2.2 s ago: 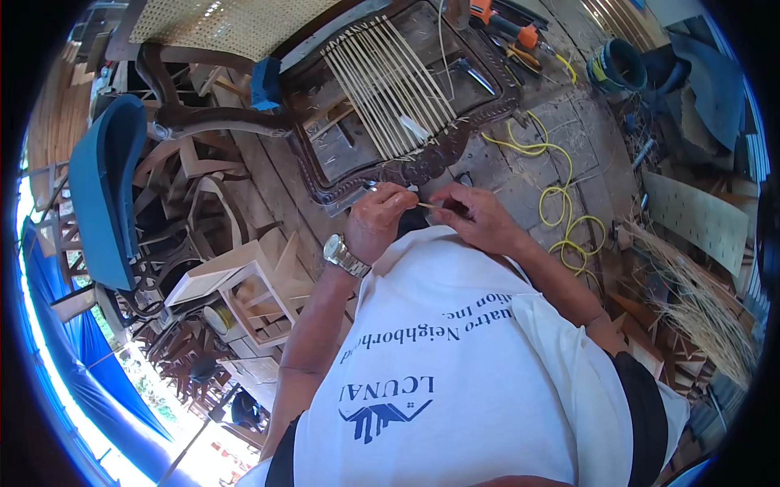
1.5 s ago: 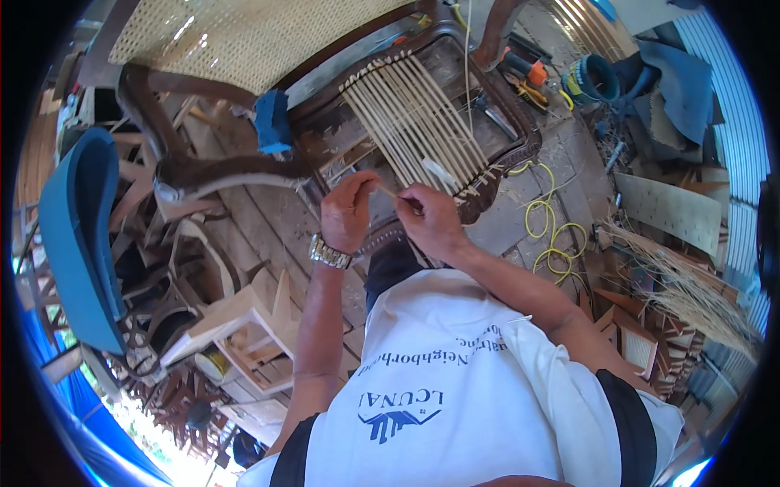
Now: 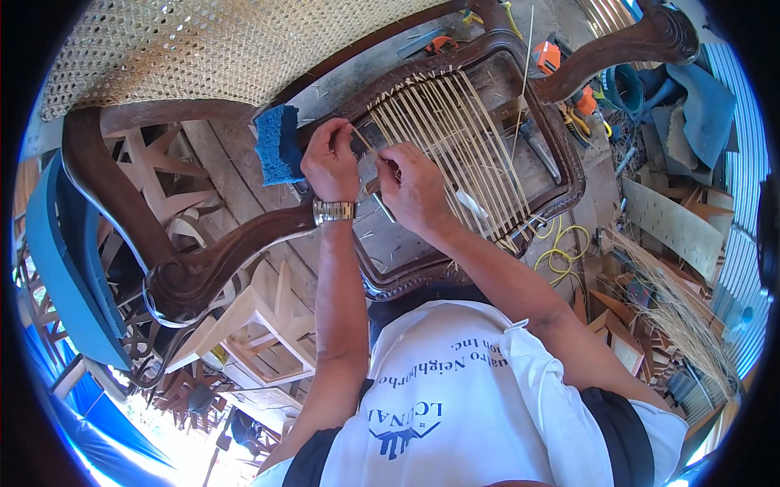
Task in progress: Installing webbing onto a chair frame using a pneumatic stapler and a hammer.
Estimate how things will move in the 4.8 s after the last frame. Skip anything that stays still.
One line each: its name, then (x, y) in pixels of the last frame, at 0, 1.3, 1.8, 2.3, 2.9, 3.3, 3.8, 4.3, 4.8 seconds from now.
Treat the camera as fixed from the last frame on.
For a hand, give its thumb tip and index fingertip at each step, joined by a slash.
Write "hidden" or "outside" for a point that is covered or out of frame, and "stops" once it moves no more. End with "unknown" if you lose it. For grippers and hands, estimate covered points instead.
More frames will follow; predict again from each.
thin rattan cane strand: (363, 139) (367, 122) stops
left hand: (344, 126)/(342, 123) (360, 114)/(357, 110) (357, 116)/(357, 113) (362, 112)/(363, 109) (362, 113)/(362, 109) (360, 113)/(360, 110) (358, 112)/(359, 108) (363, 115)/(363, 109) (367, 121)/(361, 108)
right hand: (381, 164)/(384, 158) (375, 131)/(378, 126) (374, 129)/(378, 124) (378, 124)/(381, 121) (375, 129)/(379, 123) (378, 132)/(379, 126) (375, 131)/(376, 127) (377, 136)/(378, 132) (375, 136)/(377, 134)

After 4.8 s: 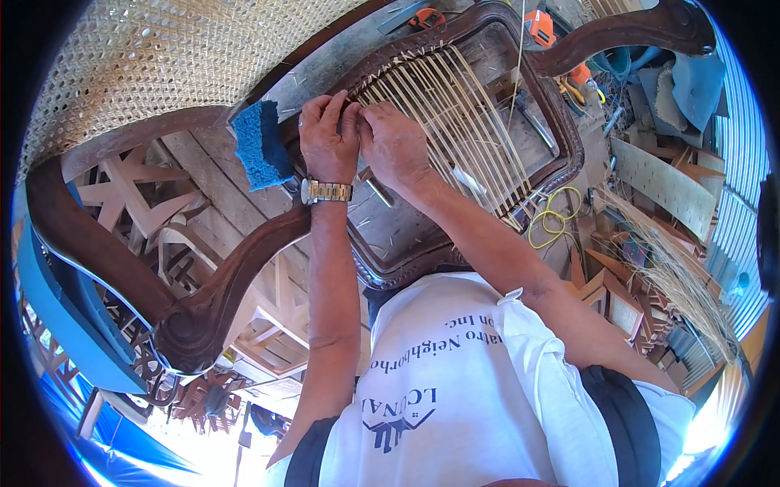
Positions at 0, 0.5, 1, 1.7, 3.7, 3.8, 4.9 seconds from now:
orange and black pneumatic stapler: (552, 40) (552, 40) (552, 40) (586, 39) (357, 107) (355, 109) (351, 130)
thin rattan cane strand: (358, 106) (388, 137) (416, 169) (392, 161) (389, 174) (389, 174) (402, 186)
right hand: (363, 121)/(365, 119) (373, 138)/(377, 128) (557, 92)/(551, 86) (590, 77)/(594, 66) (404, 127)/(414, 121) (402, 128)/(413, 122) (385, 128)/(396, 128)

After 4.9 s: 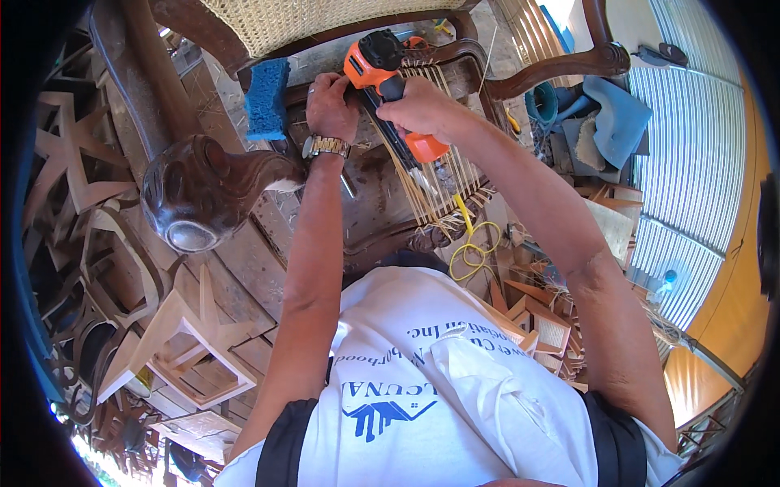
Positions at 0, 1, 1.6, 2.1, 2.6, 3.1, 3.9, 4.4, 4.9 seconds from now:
orange and black pneumatic stapler: (388, 85) (557, 171) (513, 91) (498, 66) (507, 81) stops
steel-handled hammer: (482, 144) (482, 144) (482, 144) (482, 144) (482, 144) (482, 144) (482, 144) (482, 144) (505, 133)
thin rattan cane strand: (390, 158) (396, 153) (392, 140) (396, 144) (392, 152) stops
left hand: (348, 96)/(351, 78) (352, 94)/(343, 79) (344, 104)/(341, 115) (344, 99)/(346, 111) (340, 100)/(338, 105) (346, 147)/(338, 150) (342, 194)/(326, 207) (329, 186)/(320, 199) (331, 208)/(325, 209)
right hand: (379, 113)/(388, 115) (558, 177)/(555, 168) (517, 111)/(522, 91) (496, 96)/(496, 85) (508, 100)/(518, 83) (522, 150)/(531, 141) (507, 176)/(508, 170) (502, 155)/(503, 151) (494, 154)/(497, 142)

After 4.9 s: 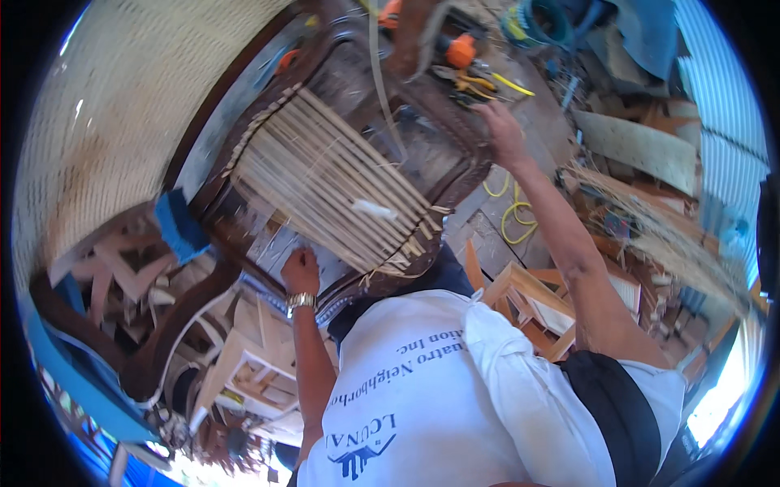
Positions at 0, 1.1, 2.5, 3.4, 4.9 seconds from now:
steel-handled hammer: (469, 103) (538, 189) (230, 221) (222, 219) (205, 233)
thin metal punch: (296, 246) (197, 200) (208, 196) (205, 191) (211, 193)
left hand: (310, 249)/(308, 249) (225, 171)/(221, 170) (231, 166)/(230, 165) (233, 162)/(230, 159) (233, 168)/(224, 159)
right hand: (479, 127)/(477, 110) (539, 213)/(543, 231) (315, 219)/(294, 188) (308, 203)/(290, 174) (286, 211)/(263, 184)

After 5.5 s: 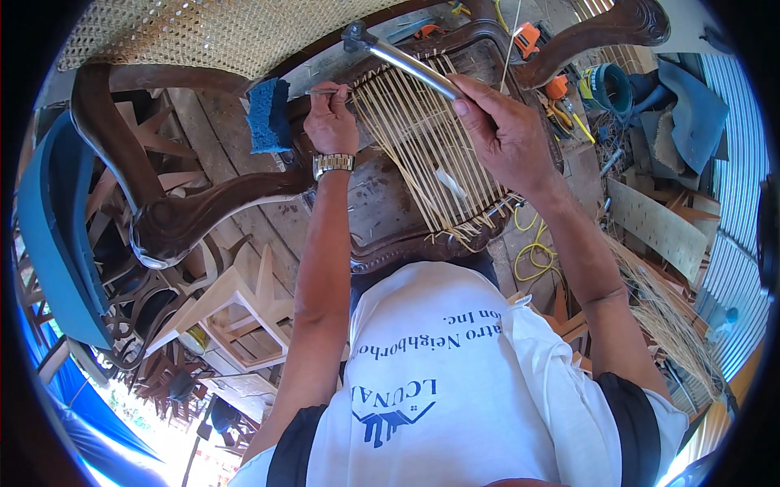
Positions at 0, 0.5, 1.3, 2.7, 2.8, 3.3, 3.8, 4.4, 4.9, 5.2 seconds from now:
steel-handled hammer: (412, 67) (430, 72) (427, 84) (413, 86) (413, 86) (407, 97) (385, 98) (437, 74) (439, 81) (432, 83)
thin metal punch: (327, 91) (329, 88) (341, 78) (327, 81) (328, 82) (326, 88) (336, 89) (326, 88) stops
right hand: (460, 109)/(454, 79) (467, 115)/(466, 88) (467, 126)/(466, 99) (451, 129)/(449, 102) (451, 130)/(449, 104) (448, 136)/(445, 111) (432, 133)/(424, 103) (472, 121)/(471, 90) (474, 124)/(472, 96) (467, 124)/(467, 97)

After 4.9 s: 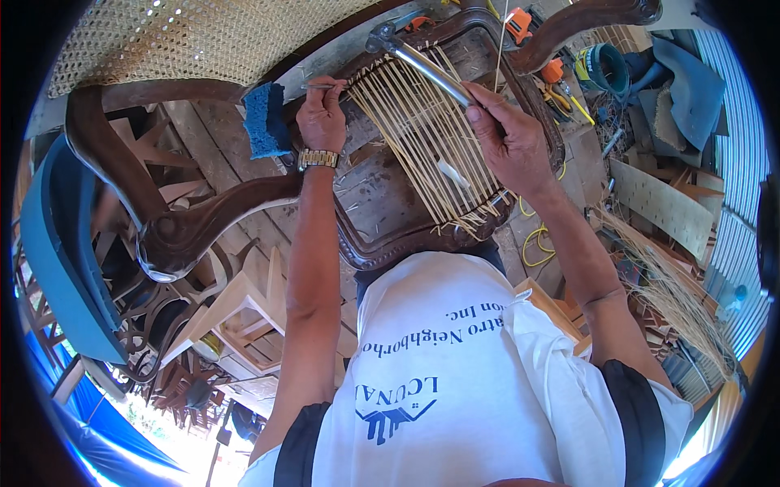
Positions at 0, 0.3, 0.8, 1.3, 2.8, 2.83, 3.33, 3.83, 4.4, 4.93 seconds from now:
steel-handled hammer: (433, 73) (426, 76) (416, 77) (400, 100) (397, 106) (397, 106) (395, 116) (497, 93) (481, 99) (470, 117)
thin metal punch: (322, 85) (325, 84) (337, 83) hidden (344, 91) (345, 91) (332, 110) (318, 133) (324, 125) (321, 88)
left hand: (335, 85)/(334, 82) (337, 84)/(338, 80) (342, 86)/(344, 81) (343, 90)/(344, 84) (344, 96)/(345, 88) (343, 96)/(346, 87) (335, 96)/(337, 90) (300, 147)/(309, 133) (341, 132)/(336, 127) (331, 86)/(329, 83)
right hand: (472, 113)/(467, 86) (464, 114)/(463, 87) (458, 118)/(455, 90) (443, 136)/(438, 102) (445, 144)/(438, 110) (446, 146)/(439, 110) (448, 147)/(442, 112) (515, 141)/(516, 119) (505, 148)/(504, 126) (497, 160)/(496, 139)

